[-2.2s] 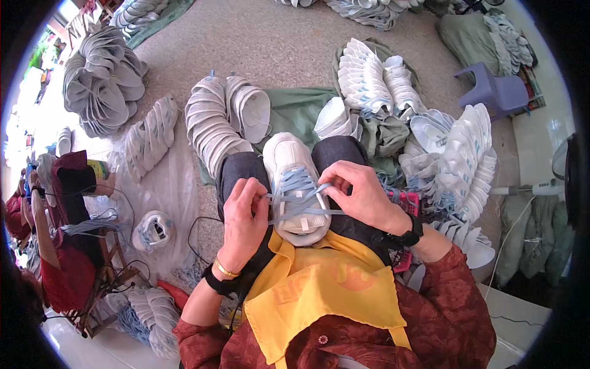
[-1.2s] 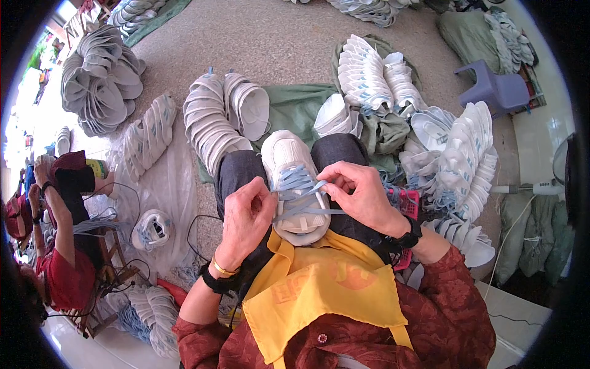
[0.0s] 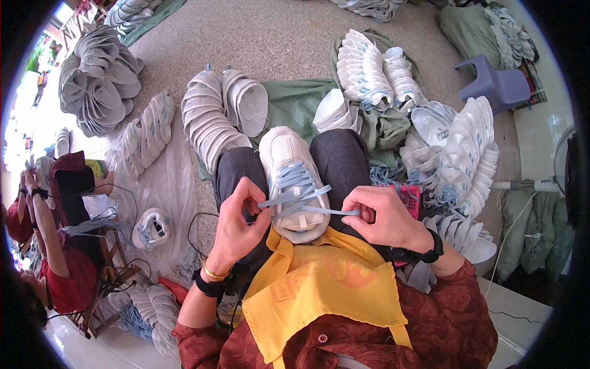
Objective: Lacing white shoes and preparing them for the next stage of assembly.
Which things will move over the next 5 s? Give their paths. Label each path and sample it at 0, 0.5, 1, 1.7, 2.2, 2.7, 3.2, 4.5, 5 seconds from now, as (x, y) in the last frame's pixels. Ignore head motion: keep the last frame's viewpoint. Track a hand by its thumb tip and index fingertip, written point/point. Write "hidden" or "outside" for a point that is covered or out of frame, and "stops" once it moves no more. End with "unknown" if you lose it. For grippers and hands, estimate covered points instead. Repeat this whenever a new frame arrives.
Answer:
light blue shoelace: (297, 192) (297, 193) (298, 194) (297, 191) (297, 185) (297, 183) (293, 184) (298, 182) (297, 179)
left hand: (267, 212)/(261, 202) (269, 227)/(260, 218) (232, 231)/(226, 230) (200, 245)/(196, 242) (254, 211)/(247, 212) (265, 219)/(259, 218) (261, 208)/(255, 211) (276, 208)/(270, 209) (279, 205)/(274, 206)
right hand: (348, 217)/(348, 212) (352, 198)/(350, 194) (389, 188)/(386, 183) (385, 197)/(384, 200) (345, 194)/(336, 193) (328, 192)/(326, 186) (326, 196)/(326, 188) (333, 192)/(334, 186) (332, 206)/(336, 193)

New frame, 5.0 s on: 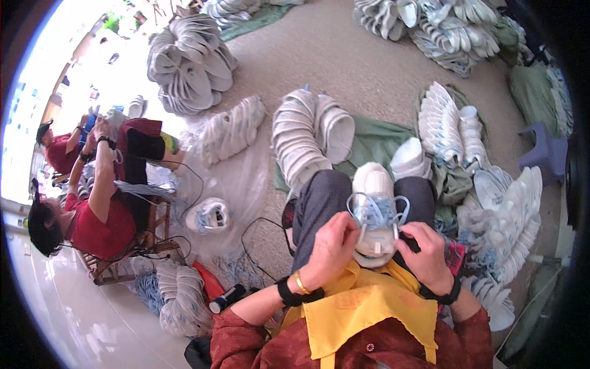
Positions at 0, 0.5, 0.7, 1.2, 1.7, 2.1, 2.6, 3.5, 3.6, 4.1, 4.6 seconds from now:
left hand: (356, 229)/(351, 229) (357, 229)/(352, 226) (358, 228)/(354, 226) (360, 228)/(357, 226) (361, 239)/(357, 231) (353, 236)/(351, 230) (351, 237)/(350, 230) (340, 224)/(340, 224) (336, 226)/(335, 226) (340, 236)/(335, 230) (363, 270)/(364, 258)
right hand: (398, 241)/(405, 230) (404, 235)/(404, 230) (404, 233)/(405, 230) (401, 237)/(400, 229) (398, 236)/(398, 229) (371, 241)/(374, 233) (380, 250)/(383, 251) (392, 241)/(401, 236) (391, 243)/(400, 238) (393, 241)/(398, 238) (384, 228)/(391, 226)

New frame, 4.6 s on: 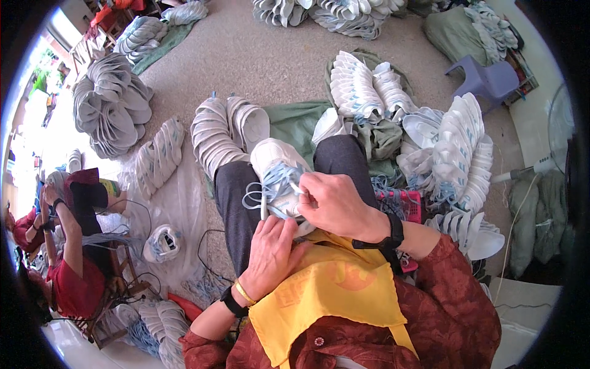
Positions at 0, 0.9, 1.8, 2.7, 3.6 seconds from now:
white shoe upper with blue laces: (280, 183) (235, 185) (225, 154) (288, 173) (292, 189)
white shoe upper with blue stripes: hidden (294, 181) (409, 184) (419, 93) (355, 125)
light blue shoelace: (277, 183) (204, 164) hidden (261, 155) (285, 180)
left hand: (301, 243)/(295, 230) (225, 222)/(218, 213) (191, 184)/(189, 169) (280, 210)/(263, 207) (305, 232)/(306, 219)
right hand: (302, 194)/(307, 190) (316, 195)/(317, 186) (432, 159)/(438, 146) (435, 130)/(432, 130) (395, 155)/(393, 131)

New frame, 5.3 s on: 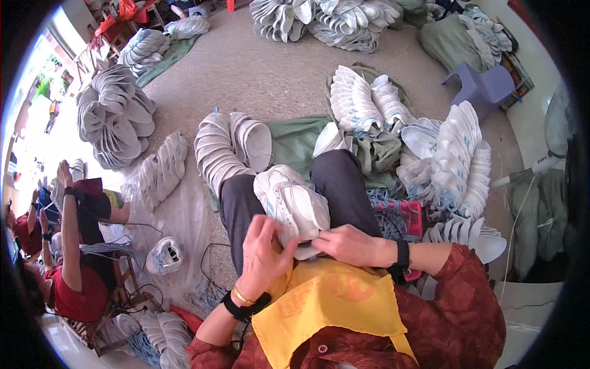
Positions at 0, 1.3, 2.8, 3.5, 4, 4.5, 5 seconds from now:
left hand: (289, 238)/(276, 227) (286, 178)/(275, 161) (284, 199)/(276, 187) (293, 224)/(276, 206) (286, 231)/(280, 224) (284, 230)/(279, 224) (289, 230)/(284, 227)
right hand: (324, 251)/(321, 246) (320, 255)/(319, 248) (414, 342)/(376, 332) (334, 289)/(329, 271) (320, 224)/(319, 212) (317, 236)/(310, 226) (325, 235)/(323, 226)

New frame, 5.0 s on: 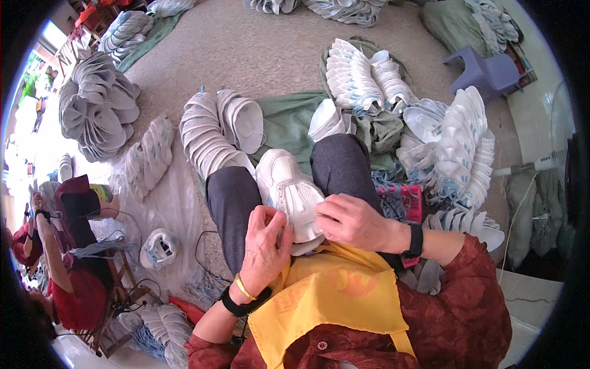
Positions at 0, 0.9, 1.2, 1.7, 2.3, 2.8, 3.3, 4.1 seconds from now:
left hand: (288, 226)/(282, 224) (306, 218)/(294, 202) (309, 220)/(305, 204) (296, 222)/(289, 203) (284, 218)/(277, 205) (280, 223)/(272, 208) (275, 222)/(272, 208) (281, 219)/(277, 208)
right hand: (328, 232)/(325, 223) (327, 224)/(323, 202) (329, 220)/(324, 199) (328, 230)/(317, 212) (318, 233)/(310, 217) (384, 216)/(384, 212) (381, 188)/(384, 185) (395, 181)/(394, 183)

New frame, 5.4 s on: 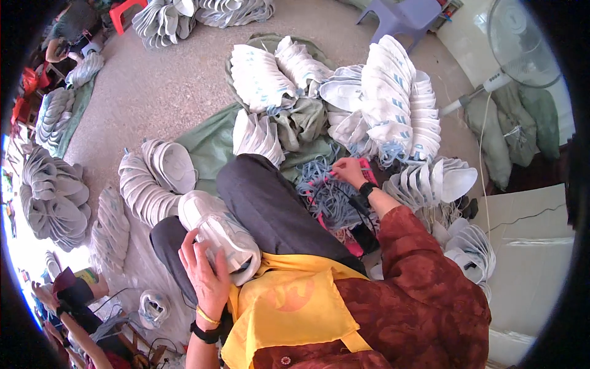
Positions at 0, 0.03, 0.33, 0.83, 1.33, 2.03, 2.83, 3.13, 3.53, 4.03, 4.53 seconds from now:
light blue shoelace: hidden hidden hidden (329, 163) (244, 165) (235, 226) (265, 147) (297, 100) (260, 65) (233, 217) (248, 190)
left hand: (218, 253)/(208, 245) (218, 254)/(208, 245) (216, 256)/(207, 248) (214, 253)/(205, 247) (209, 241)/(204, 234) (235, 263)/(233, 264) (190, 263)/(190, 270) (193, 261)/(194, 267) (191, 267)/(192, 272) (218, 261)/(216, 266) (222, 258)/(212, 259)
right hand: (331, 166)/(332, 167) (330, 169)/(330, 169) (322, 185)/(326, 184) (330, 152)/(329, 154) (253, 168)/(242, 166) (236, 223)/(220, 199) (357, 29)/(341, 22) outside unknown

